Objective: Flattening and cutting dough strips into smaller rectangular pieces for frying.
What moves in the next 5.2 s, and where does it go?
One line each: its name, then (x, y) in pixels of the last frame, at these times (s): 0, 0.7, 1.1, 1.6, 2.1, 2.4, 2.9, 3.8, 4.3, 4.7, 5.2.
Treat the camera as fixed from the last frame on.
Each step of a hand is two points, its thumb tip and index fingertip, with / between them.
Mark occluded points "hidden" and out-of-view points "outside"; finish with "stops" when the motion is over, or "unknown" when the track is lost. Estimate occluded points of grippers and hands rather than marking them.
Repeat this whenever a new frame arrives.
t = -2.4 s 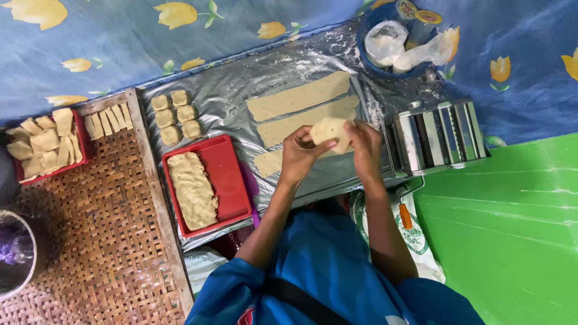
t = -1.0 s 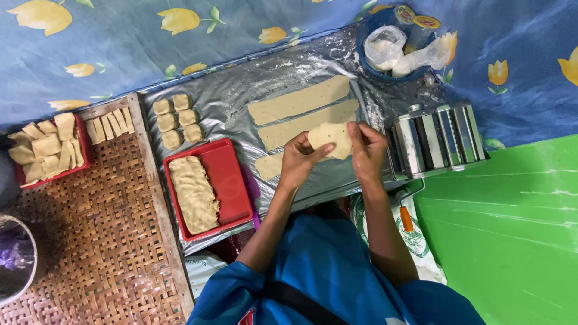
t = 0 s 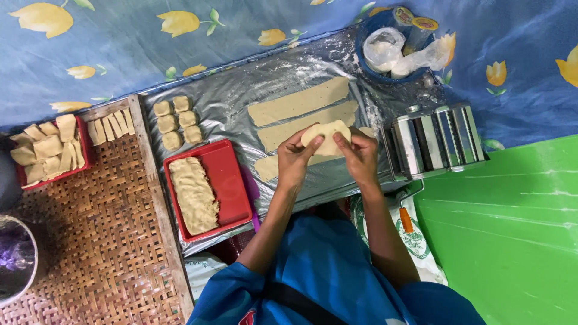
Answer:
flattened dough piece: (326, 138) (328, 140) (323, 141) (326, 143) (323, 132) (332, 139) (370, 154) (417, 165) (426, 165) (420, 168) (421, 162)
left hand: (324, 138)/(319, 127) (316, 135)/(319, 129) (321, 137)/(316, 137) (317, 136)/(316, 129) (322, 144)/(309, 124) (332, 149)/(324, 138) (357, 153)/(359, 145) (408, 169)/(403, 158) (411, 175)/(409, 161) (410, 168)/(407, 171) (417, 148)/(414, 145)
right hand: (333, 138)/(337, 154) (334, 123)/(332, 141) (325, 138)/(331, 145) (327, 133)/(329, 142) (325, 147)/(328, 144) (332, 149)/(339, 145) (367, 153)/(371, 159) (424, 156)/(426, 155) (429, 158)/(434, 160) (420, 161)/(425, 165) (421, 164)/(432, 154)

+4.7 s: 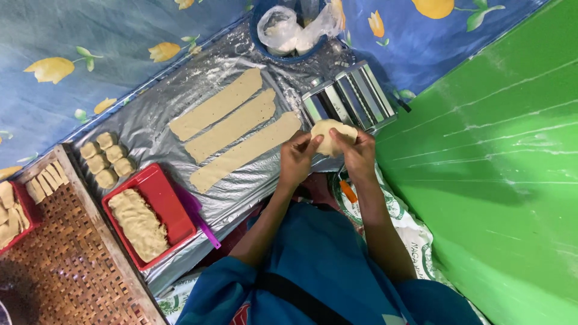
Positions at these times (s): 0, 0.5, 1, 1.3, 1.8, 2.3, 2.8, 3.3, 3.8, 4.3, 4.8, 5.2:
flattened dough piece: (332, 136) (332, 130) (341, 117) (348, 113) (354, 121) (356, 120) (347, 117) (347, 117) (347, 117) (339, 121) (315, 126) (312, 124)
pasta machine crank with orange handle: (348, 191) (348, 191) (348, 191) (348, 191) (348, 191) (333, 203) (383, 198) (367, 180) (328, 200) (396, 177) (348, 181) (346, 190)
left hand: (322, 139)/(321, 143) (321, 119)/(319, 117) (325, 113)/(321, 105) (324, 103)/(325, 92) (356, 116)/(358, 110) (355, 113)/(361, 107) (334, 88)/(334, 89) (323, 103)/(327, 111) (306, 114)/(321, 117) (307, 133)/(306, 135) (303, 129)/(304, 134) (297, 128)/(296, 131)
right hand: (325, 131)/(333, 132) (328, 134)/(336, 120) (342, 119)/(347, 115) (352, 115)/(357, 114) (372, 144)/(387, 135) (320, 202)/(334, 212) (367, 198)/(374, 210) (360, 183)/(363, 192) (317, 196)/(330, 212) (390, 179)/(396, 185) (337, 186)/(339, 187) (338, 188)/(348, 209)

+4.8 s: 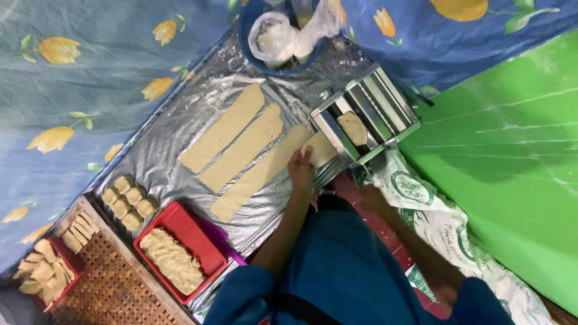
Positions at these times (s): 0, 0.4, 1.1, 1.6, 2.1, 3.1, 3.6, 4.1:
flattened dough piece: (321, 148) (317, 148) (304, 154) (301, 159) (295, 164) (282, 182) (269, 179) (275, 172)
pasta machine crank with orange handle: (365, 187) (365, 208) (386, 165) (350, 208) (397, 164) (324, 183) stops
left hand: (309, 145)/(311, 148) (302, 147)/(302, 147) (286, 159)/(286, 160) (280, 169)/(280, 168) (276, 176)/(277, 174) (264, 196)/(268, 193) (250, 199)/(245, 194) (254, 192)/(253, 189)
right hand: (354, 194)/(357, 193) (356, 207)/(369, 226) (382, 161)/(390, 173) (345, 198)/(356, 216) (393, 167)/(400, 174) (320, 151)/(305, 156) (314, 141)/(307, 143) (311, 133)/(302, 136)

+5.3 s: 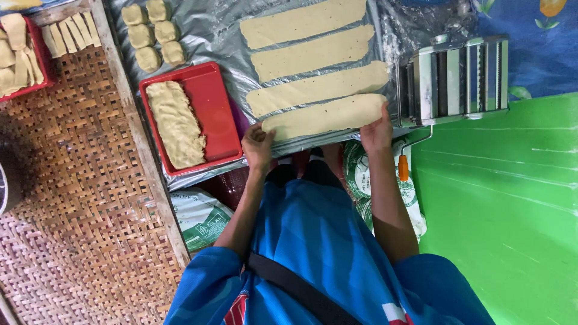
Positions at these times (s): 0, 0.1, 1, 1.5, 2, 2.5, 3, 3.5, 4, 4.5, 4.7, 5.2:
flattened dough piece: (323, 117) (324, 118) (328, 119) (330, 115) (330, 114) (333, 118) (335, 121) (331, 120) (326, 112) (269, 123) stops
purple plastic knife: (242, 125) (242, 125) (242, 125) (242, 125) (242, 125) (242, 125) (242, 125) (242, 125) (242, 125) (229, 138) (218, 137) (268, 128)
left hand: (274, 131)/(265, 123) (274, 131)/(264, 124) (270, 131)/(261, 125) (267, 128)/(261, 123) (266, 129)/(263, 124) (307, 126)/(311, 116) (361, 137)/(360, 115) (358, 140)/(357, 117) (287, 152)/(287, 141) (237, 158)/(240, 168) (226, 156)/(237, 161) (272, 174)/(281, 175)
right hand: (387, 101)/(375, 97) (389, 101)/(377, 96) (396, 100)/(389, 100) (379, 97)/(389, 95) (388, 94)/(390, 93) (396, 96)/(400, 93) (397, 100)/(395, 93) (395, 105)/(400, 97) (384, 112)/(389, 100) (313, 142)/(313, 133) (268, 160)/(265, 152) (261, 148)/(258, 154)

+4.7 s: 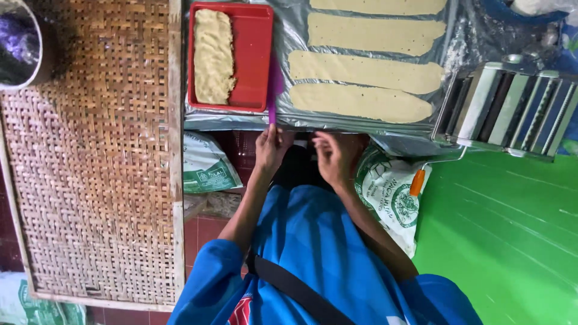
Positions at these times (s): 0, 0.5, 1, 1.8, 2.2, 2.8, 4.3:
purple plastic knife: (273, 101) (328, 110) (342, 103) (328, 105) (329, 114) (349, 134) (347, 87)
left hand: (274, 123)/(282, 132) (314, 157)/(321, 161) (324, 109)/(327, 99) (323, 107)/(322, 94) (323, 111)/(323, 105) (320, 120)/(319, 120) (239, 90)/(224, 80)
right hand: (317, 142)/(316, 133) (318, 127)/(311, 132) (345, 127)/(347, 120) (325, 133)/(326, 132) (327, 137)/(328, 136) (344, 159)/(339, 159) (349, 109)/(341, 118)

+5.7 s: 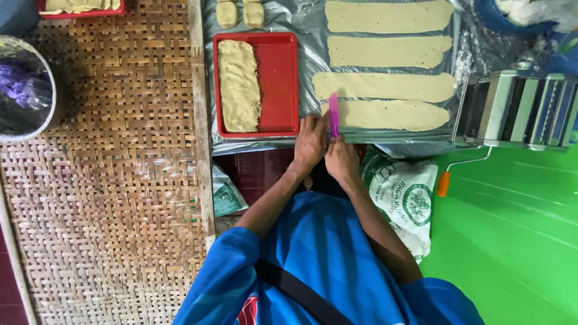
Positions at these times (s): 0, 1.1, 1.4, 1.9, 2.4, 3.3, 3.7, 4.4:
purple plastic knife: (334, 117) (339, 142) (338, 129) (349, 122) (346, 118) (345, 141) (346, 134) (354, 121)
left hand: (327, 131)/(329, 113) (331, 122)/(328, 105) (331, 123)/(329, 106) (343, 128)/(343, 108) (340, 126)/(341, 108) (338, 126)/(341, 106) (336, 126)/(341, 107) (349, 130)/(352, 109)
right hand: (334, 139)/(335, 144) (338, 166)/(337, 168) (338, 152)/(336, 156) (346, 144)/(346, 149) (342, 142)/(342, 147) (341, 164)/(339, 168) (342, 159)/(341, 162) (352, 143)/(353, 146)

